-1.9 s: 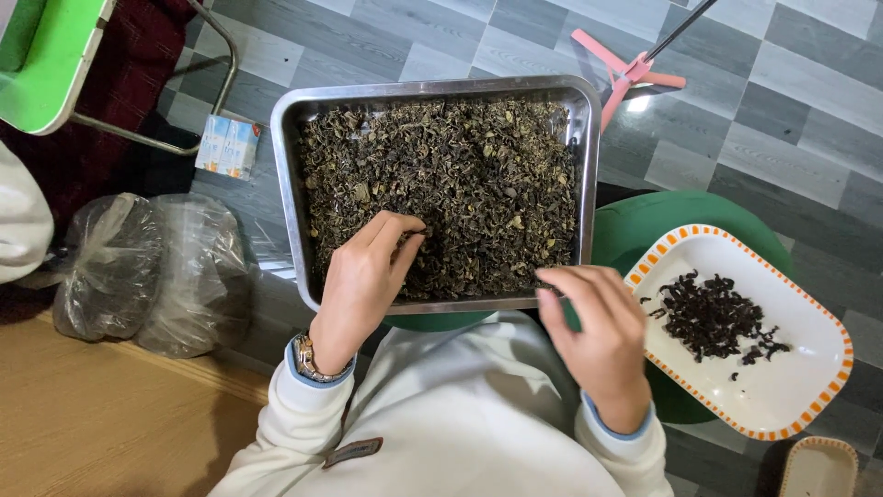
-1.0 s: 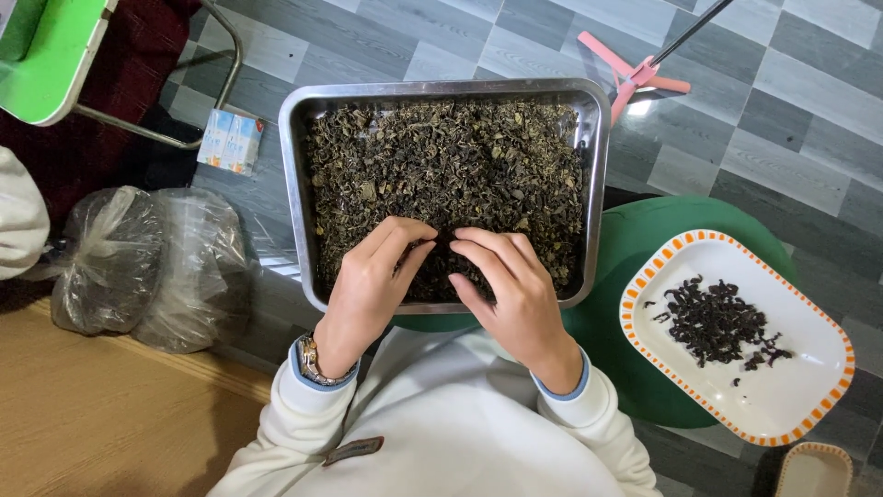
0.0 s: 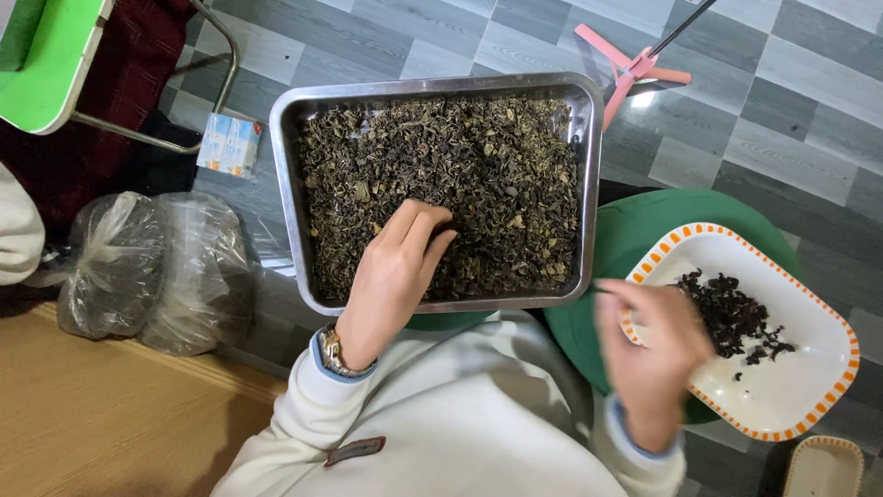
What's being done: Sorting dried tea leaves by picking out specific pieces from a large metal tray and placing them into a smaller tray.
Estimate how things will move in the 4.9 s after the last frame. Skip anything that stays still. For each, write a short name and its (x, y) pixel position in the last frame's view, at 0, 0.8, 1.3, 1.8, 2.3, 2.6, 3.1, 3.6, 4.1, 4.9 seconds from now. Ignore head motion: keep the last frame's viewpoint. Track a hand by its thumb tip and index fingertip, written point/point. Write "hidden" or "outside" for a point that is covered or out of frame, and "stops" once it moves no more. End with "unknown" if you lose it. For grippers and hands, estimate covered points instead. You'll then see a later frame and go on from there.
dark dried tea leaf piece: hidden (452, 226) (422, 219) (425, 224) (434, 231) (436, 233) (469, 265) (471, 263) (464, 266) hidden
left hand: (452, 234)/(448, 217) (449, 230)/(448, 217) (419, 222)/(422, 215) (420, 227)/(426, 217) (426, 229)/(432, 218) (425, 227)/(430, 216) (399, 211)/(400, 202) (439, 245)/(439, 237) (465, 267)/(470, 258) (483, 309)/(481, 292)
right hand: (611, 289)/(605, 288) (733, 315)/(732, 308) (622, 296)/(620, 288) (442, 259)/(454, 243) (438, 238)/(444, 241) (446, 238)/(448, 245) (474, 258)/(477, 263) (473, 262)/(477, 270) (474, 265)/(470, 261) (582, 301)/(586, 300)

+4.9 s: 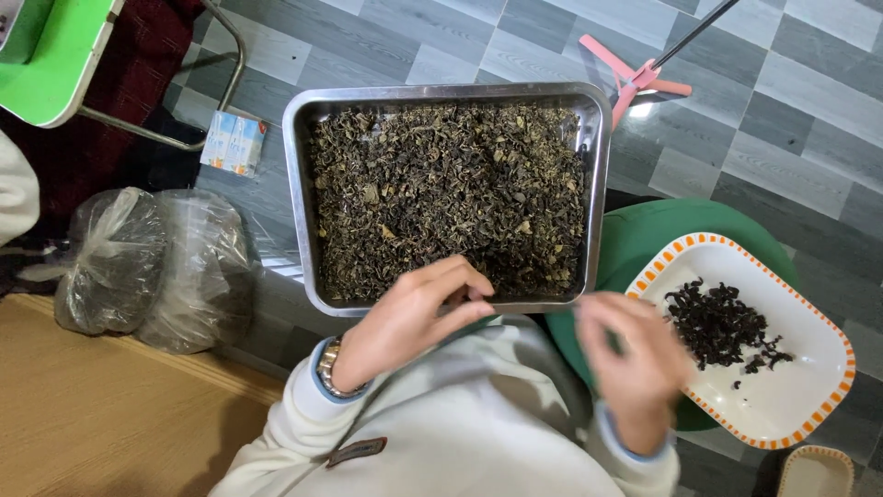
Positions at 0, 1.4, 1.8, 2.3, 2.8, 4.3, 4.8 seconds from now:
dark dried tea leaf piece: hidden hidden (462, 213) (496, 265) (483, 261) hidden hidden
left hand: (490, 311)/(489, 294) (462, 171)/(478, 160) (456, 221)/(463, 209) (480, 268)/(499, 262) (475, 261)/(487, 262) (440, 253)/(433, 247) (430, 235)/(428, 228)
right hand: (587, 306)/(591, 305) (726, 330)/(722, 322) (653, 322)/(655, 312) (500, 274)/(501, 247) (487, 266)/(486, 260) (667, 312)/(671, 320) (798, 343)/(807, 336)

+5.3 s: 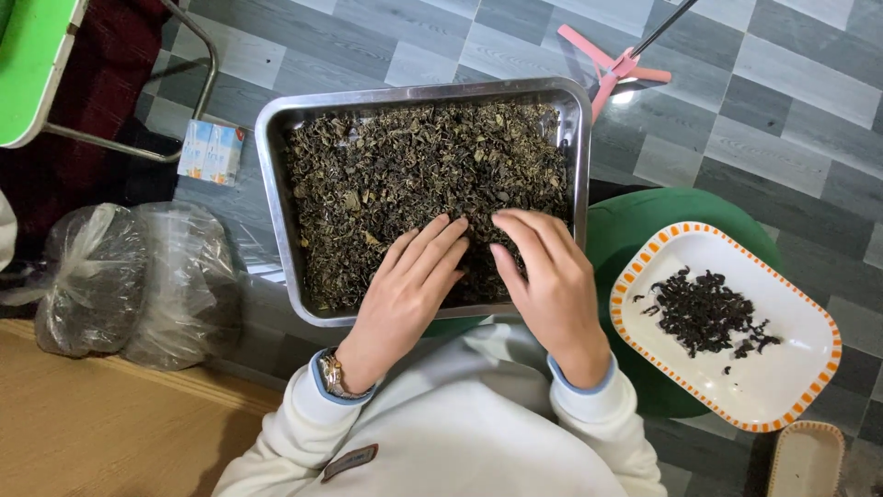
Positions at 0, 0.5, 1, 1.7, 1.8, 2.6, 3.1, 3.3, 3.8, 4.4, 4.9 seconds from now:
left hand: (461, 267)/(468, 241) (448, 257)/(445, 242) (441, 217)/(441, 207) (463, 220)/(459, 205) (463, 219)/(458, 207) (464, 236)/(459, 227) (468, 250)/(464, 239) (470, 256)/(467, 242) (469, 267)/(468, 254) (475, 295)/(463, 287) (363, 207)/(348, 192)
right hand: (496, 242)/(494, 218) (482, 212)/(483, 202) (493, 223)/(492, 223) (525, 263)/(521, 263) (525, 264)/(522, 263) (505, 260)/(500, 258) (482, 259)/(475, 255) (484, 256)/(476, 252) (494, 253)/(485, 250) (651, 317)/(639, 345) (752, 311)/(730, 312)

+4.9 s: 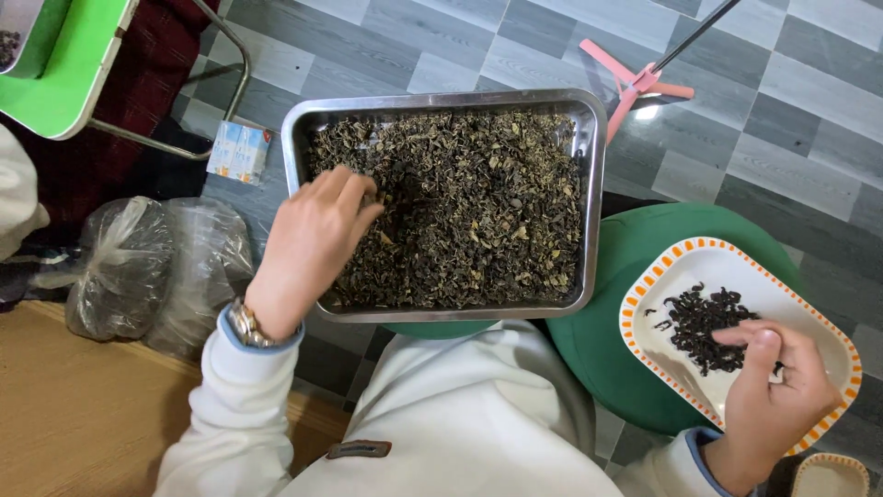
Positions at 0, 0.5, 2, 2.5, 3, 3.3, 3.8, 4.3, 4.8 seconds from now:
dark dried tea leaf piece: hidden hidden (489, 311) (487, 303) (619, 306) hidden hidden hidden hidden
left hand: (380, 208)/(367, 192) (380, 171)/(396, 156) (479, 299)/(472, 314) (483, 298)/(467, 306) (402, 209)/(395, 211) (386, 182)/(374, 173) (387, 182)/(377, 178) (393, 217)/(383, 215) (449, 277)/(453, 288)
right hand: (770, 330)/(746, 330) (750, 320)/(724, 320) (487, 314)/(501, 313) (486, 304)/(487, 311) (633, 308)/(625, 307) (783, 346)/(775, 339) (754, 330)/(741, 328) (650, 320)/(645, 317) (549, 326)/(551, 314)

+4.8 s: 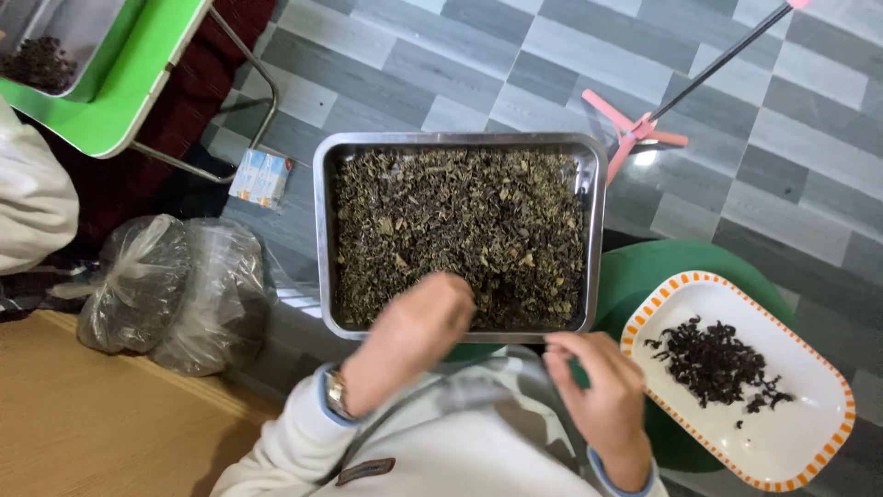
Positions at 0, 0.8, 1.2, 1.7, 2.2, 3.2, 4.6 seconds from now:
left hand: (460, 300)/(464, 310) (504, 350)/(504, 355) (493, 335)/(493, 301) (436, 289)/(445, 258) (423, 263)/(430, 255) (424, 265)/(431, 260) (481, 292)/(486, 265)
right hand: (551, 351)/(554, 340) (512, 351)/(518, 353) (620, 350)/(611, 343) (782, 371)/(781, 365) (532, 298)/(551, 271) (507, 258)/(515, 229) (513, 253)/(512, 233)

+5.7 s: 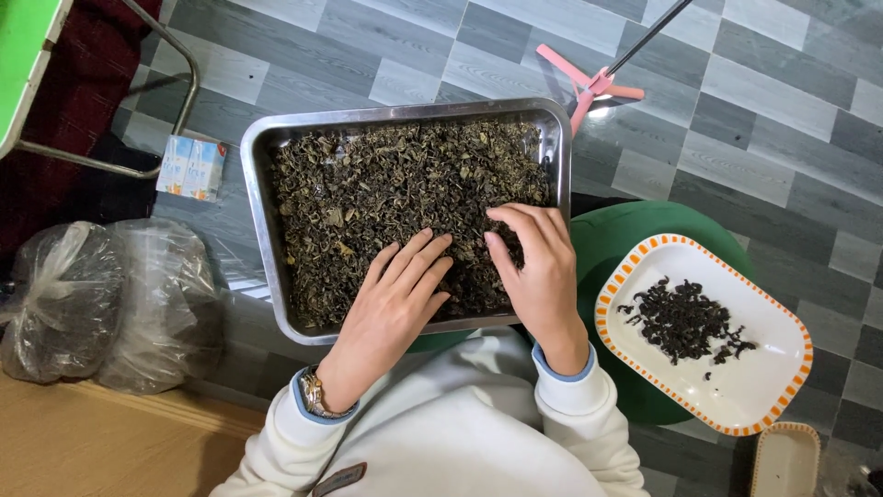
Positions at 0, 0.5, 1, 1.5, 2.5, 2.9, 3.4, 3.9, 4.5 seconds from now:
dark dried tea leaf piece: hidden hidden hidden hidden hidden (442, 224) (508, 305) hidden hidden
left hand: (448, 290)/(450, 261) (445, 291)/(448, 261) (446, 295)/(448, 264) (438, 291)/(447, 268) (436, 217)/(433, 213) (444, 227)/(436, 219) (503, 304)/(499, 298) (495, 321)/(499, 308) (463, 293)/(495, 247)
right hand: (488, 230)/(488, 210) (469, 224)/(473, 214) (524, 270)/(535, 267) (734, 349)/(752, 347) (679, 338)/(684, 334) (665, 334)/(673, 331) (514, 315)/(518, 300) (506, 313)/(511, 317) (724, 346)/(731, 336)

